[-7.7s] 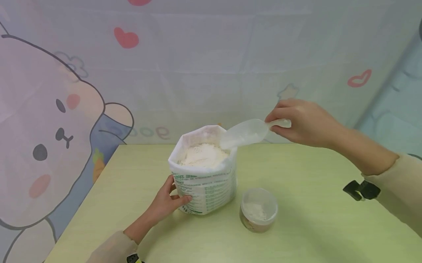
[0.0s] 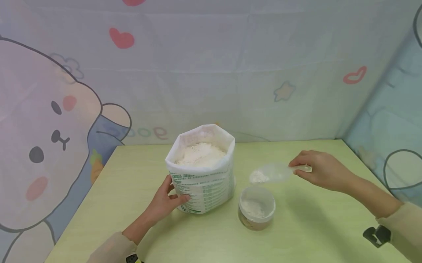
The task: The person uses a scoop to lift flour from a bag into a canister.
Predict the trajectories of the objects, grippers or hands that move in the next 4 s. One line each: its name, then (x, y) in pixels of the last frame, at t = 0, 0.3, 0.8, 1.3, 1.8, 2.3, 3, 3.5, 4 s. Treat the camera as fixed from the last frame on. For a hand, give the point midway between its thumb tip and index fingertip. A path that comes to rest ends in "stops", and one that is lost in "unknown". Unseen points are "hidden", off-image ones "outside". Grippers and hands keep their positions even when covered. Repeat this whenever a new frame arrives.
translucent plastic scoop: (277, 172) (276, 177) (275, 185) (273, 188) (272, 188) (269, 188) (272, 187) (273, 184) (271, 173)

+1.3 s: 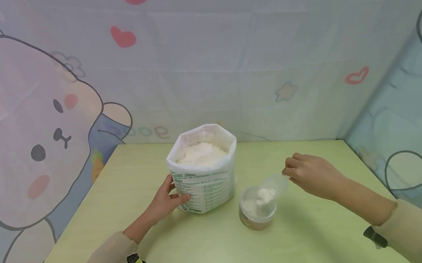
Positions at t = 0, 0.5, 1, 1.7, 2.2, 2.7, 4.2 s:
translucent plastic scoop: (274, 188) (273, 188) (270, 188) (273, 187) (274, 184) (272, 173) (243, 119)
right hand: (284, 173) (285, 168) (280, 170) (284, 172) (285, 176) (281, 167) (257, 115)

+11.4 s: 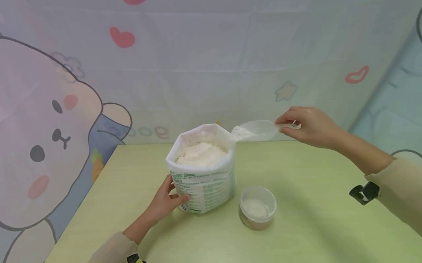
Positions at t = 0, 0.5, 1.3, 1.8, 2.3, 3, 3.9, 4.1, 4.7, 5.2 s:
translucent plastic scoop: (260, 131) (274, 145) (281, 179) (276, 186) (272, 190) stops
right hand: (273, 129) (285, 145) (290, 174) (287, 177) (282, 175) (283, 171) (277, 172) (278, 174) stops

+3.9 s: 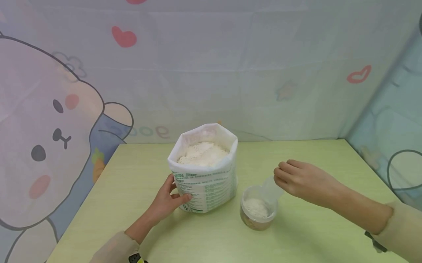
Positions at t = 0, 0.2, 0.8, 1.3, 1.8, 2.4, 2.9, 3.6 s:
translucent plastic scoop: (272, 190) (272, 191) (274, 190) (274, 189) (274, 185) (272, 171) (266, 155) (247, 130)
right hand: (279, 172) (280, 174) (282, 174) (283, 174) (284, 174) (282, 164) (279, 149) (259, 126)

